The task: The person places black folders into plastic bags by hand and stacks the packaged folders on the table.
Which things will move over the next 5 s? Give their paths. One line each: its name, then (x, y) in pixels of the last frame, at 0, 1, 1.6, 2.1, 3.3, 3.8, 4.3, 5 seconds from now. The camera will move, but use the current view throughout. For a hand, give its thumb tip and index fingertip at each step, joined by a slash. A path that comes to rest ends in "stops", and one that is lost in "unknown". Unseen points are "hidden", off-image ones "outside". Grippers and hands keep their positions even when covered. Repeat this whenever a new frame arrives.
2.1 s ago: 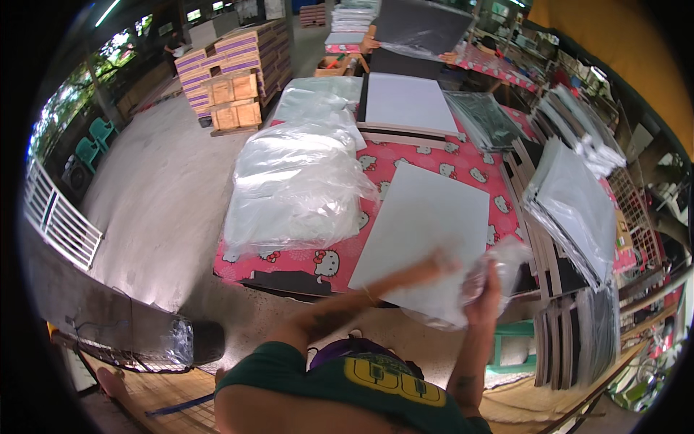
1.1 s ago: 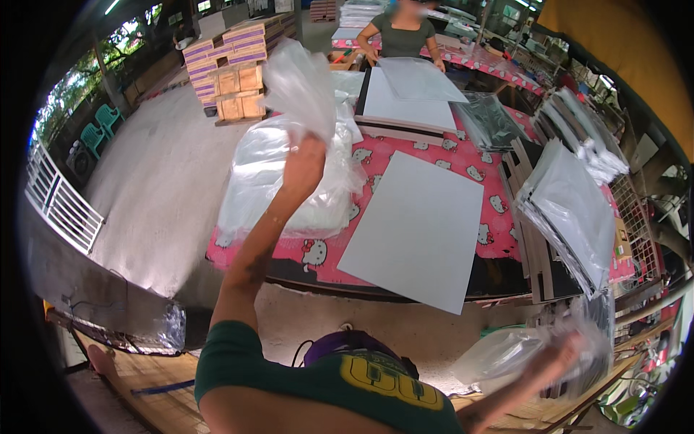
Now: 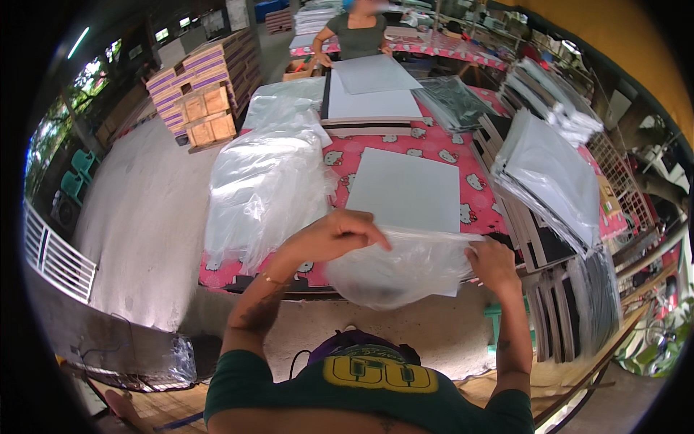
white and black folder board: (403, 206) (403, 206) (407, 223) (412, 228) (551, 170) stops
clear plastic bag: (401, 264) (381, 252) (384, 295) (414, 221) (552, 166) (542, 168) (548, 170) (548, 170)
clear plastic bag: (284, 206) (284, 206) (284, 206) (284, 206) (284, 206) (284, 206) (302, 209) (323, 243)
left hand: (366, 248)/(385, 230) (301, 221)/(303, 211) (326, 273)/(325, 264) (263, 186)/(277, 169) (507, 153)/(505, 158) (350, 187)/(346, 172) (324, 223)/(324, 227) (356, 235)/(354, 232)
right hand: (463, 253)/(471, 248) (466, 283)/(457, 281) (448, 301)/(456, 285) (553, 248)/(551, 214) (597, 223)/(593, 223) (564, 241)/(572, 241) (366, 211)/(359, 210) (382, 234)/(378, 234)

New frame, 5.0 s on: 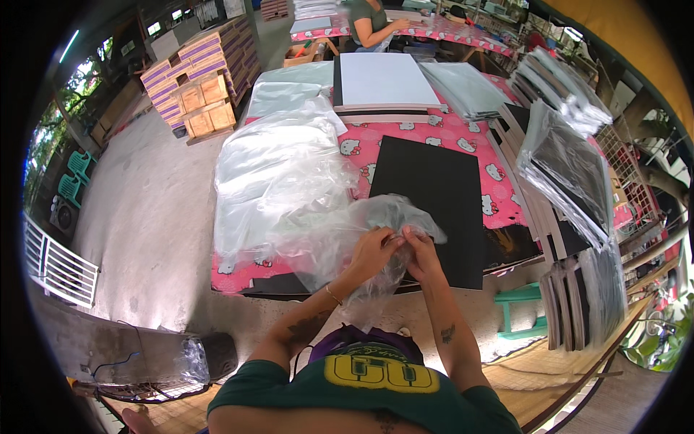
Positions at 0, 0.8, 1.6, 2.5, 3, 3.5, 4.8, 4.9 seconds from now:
clear plastic bag: (358, 244) (482, 286) (498, 318) (445, 296) (441, 279) (484, 119) (604, 133) (605, 139)
white and black folder board: (432, 201) (432, 201) (432, 201) (432, 201) (434, 211) (447, 183) (587, 134) (591, 140)
left hand: (388, 231)/(385, 228) (431, 251)/(449, 239) (375, 247)/(383, 243) (333, 267)/(335, 262) (351, 268)/(349, 260) (333, 97)/(343, 83) (503, 136)/(502, 137) (516, 133)/(515, 134)
right hand: (413, 230)/(408, 229) (490, 262)/(497, 262) (551, 265)/(525, 255) (473, 317)/(469, 302) (481, 291)/(484, 282) (593, 183)/(587, 166) (608, 204)/(605, 199) (613, 202)/(615, 195)

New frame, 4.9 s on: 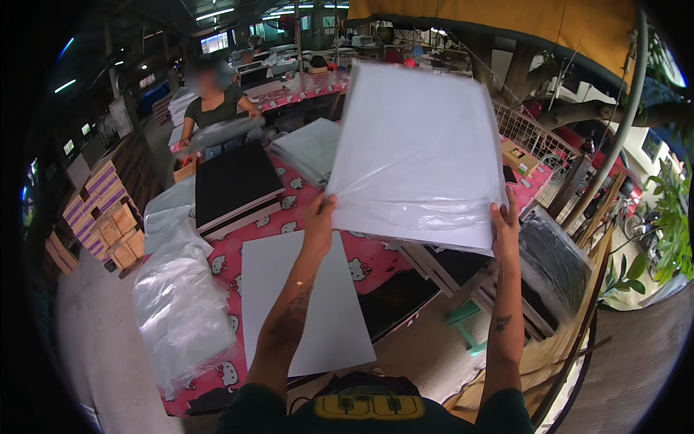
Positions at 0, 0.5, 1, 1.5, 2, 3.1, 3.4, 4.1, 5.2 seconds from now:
clear plastic bag: (420, 157) (443, 185) (427, 194) (416, 207) stops
white and black folder board: (420, 161) (443, 188) (430, 196) (419, 209) stops
clear plastic bag: hidden hidden hidden (189, 319) (192, 324) (213, 308) (258, 325) (263, 351) (278, 362)
left hand: (334, 199)/(338, 198) (377, 213)/(369, 204) (307, 263)/(298, 248) (212, 305)/(212, 300) (215, 312)/(213, 310) (179, 240)/(176, 235) (216, 292)/(191, 280) (227, 339)/(223, 341) (217, 372)/(211, 363)
right hand: (492, 206)/(496, 193) (519, 217)/(509, 213) (505, 244)/(517, 236) (247, 325)/(238, 289) (231, 327)/(223, 296) (274, 354)/(268, 348) (315, 337)/(300, 327) (292, 340)/(286, 332) (382, 354)/(387, 351)

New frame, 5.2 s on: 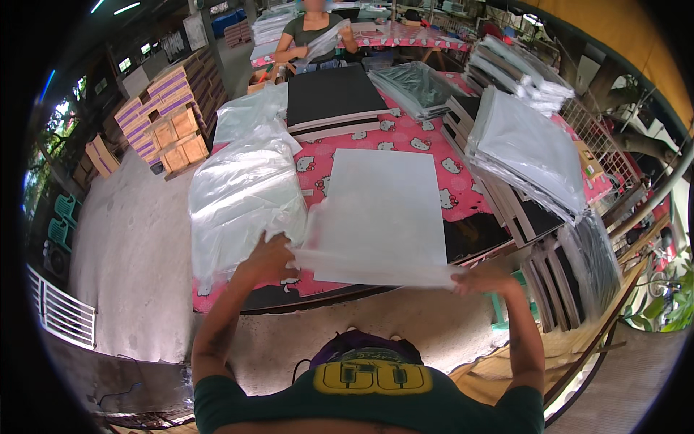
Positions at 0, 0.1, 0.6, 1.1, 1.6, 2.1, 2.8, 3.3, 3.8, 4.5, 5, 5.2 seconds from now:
white and black folder board: (382, 214) (382, 214) (382, 214) (382, 214) (382, 214) (378, 219) (397, 160) (419, 121) (527, 144) (526, 156) (523, 150) (523, 150)
clear plastic bag: (369, 258) (373, 276) (426, 281) (369, 298) (382, 301) (381, 288) (408, 113) (417, 122) (524, 143) (526, 154) (523, 147) (523, 147)
left hand: (298, 259)/(291, 249) (289, 258)/(294, 256) (336, 307)/(331, 299) (296, 277)/(315, 274) (316, 289)/(314, 280) (310, 278)/(310, 269) (306, 140)/(309, 139) (353, 181)/(349, 173) (476, 127)/(477, 130) (473, 156)/(468, 141) (260, 234)/(257, 235) (284, 229)/(286, 221)
right hand: (464, 274)/(466, 275) (473, 277)/(466, 281) (492, 254)/(476, 252) (462, 278)/(448, 286) (449, 298)/(452, 284) (450, 287)/(454, 274) (489, 166)/(484, 160) (471, 199)/(473, 197) (574, 182)/(580, 179) (567, 212)/(574, 205) (441, 217)/(440, 211) (322, 258)/(318, 252)

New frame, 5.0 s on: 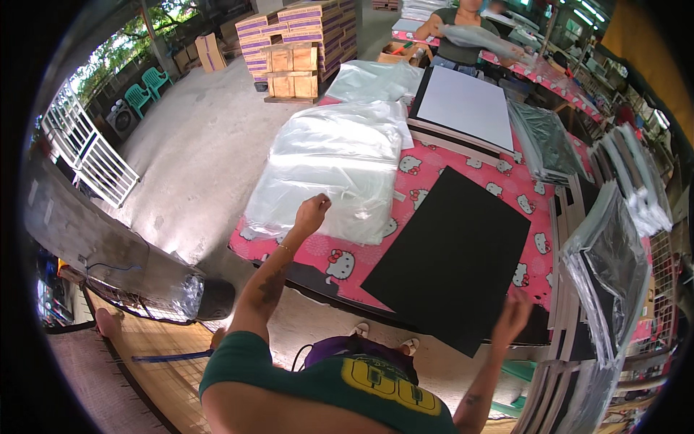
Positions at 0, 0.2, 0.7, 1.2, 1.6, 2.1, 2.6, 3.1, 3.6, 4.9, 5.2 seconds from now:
white and black folder board: (453, 257) (453, 257) (453, 257) (453, 257) (453, 257) (453, 257) (453, 257) (453, 257) (453, 257) (497, 225) (487, 225)
clear plastic bag: (325, 179) (323, 191) (316, 214) (352, 268) (399, 288) (428, 322) (458, 319) (437, 339) (406, 333) (534, 181) (514, 193)
left hand: (330, 210)/(327, 208) (358, 223)/(363, 216) (360, 255)/(358, 250) (394, 275)/(392, 272) (396, 260)/(392, 258) (429, 320)/(457, 276) (384, 284)/(382, 269) (396, 283)/(393, 288) (343, 276)/(351, 278) (404, 165)/(412, 162) (398, 220)/(400, 218)
right hand: (510, 298)/(512, 291) (379, 275)/(378, 264) (359, 282)/(350, 278) (409, 297)/(403, 292) (460, 327)/(456, 314) (450, 357)/(459, 328) (509, 366)/(521, 357) (528, 352)/(512, 352) (471, 373)/(468, 371) (576, 294)/(578, 282) (509, 312)/(507, 307)

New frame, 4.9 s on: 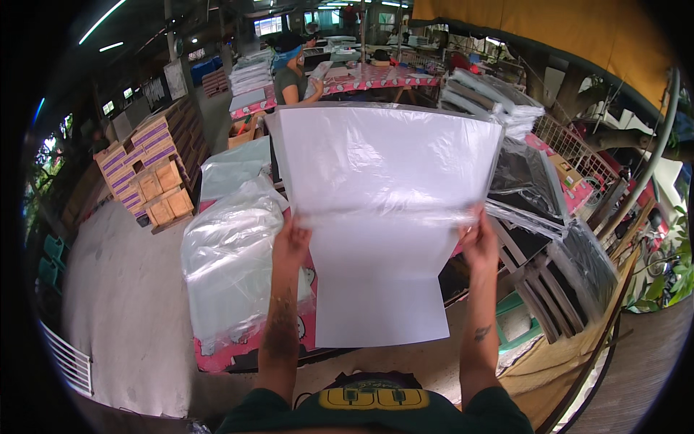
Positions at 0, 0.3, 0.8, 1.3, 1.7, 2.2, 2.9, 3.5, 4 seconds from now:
white and black folder board: (385, 217) (380, 223) (471, 154) (503, 171) (502, 177) stops
clear plastic bag: (387, 165) (383, 186) (473, 150) (503, 167) (501, 173) stops
clear plastic bag: hidden hidden hidden hidden hidden (255, 298) (342, 308) (390, 247) (405, 311)
left hand: (286, 220)/(290, 214) (309, 265)/(309, 263) (401, 199)/(399, 198) (460, 175)/(459, 177) (348, 250)/(342, 239) (297, 285)/(296, 281) (278, 286)/(273, 280) (309, 272)/(303, 264) (350, 356)/(347, 341)
right hand: (481, 213)/(475, 205) (448, 269)/(444, 267) (526, 205)/(523, 207) (542, 202)/(551, 191) (530, 203)/(536, 193) (311, 313)/(304, 309) (413, 278)/(401, 266) (468, 257)/(482, 258) (490, 287)/(473, 287)

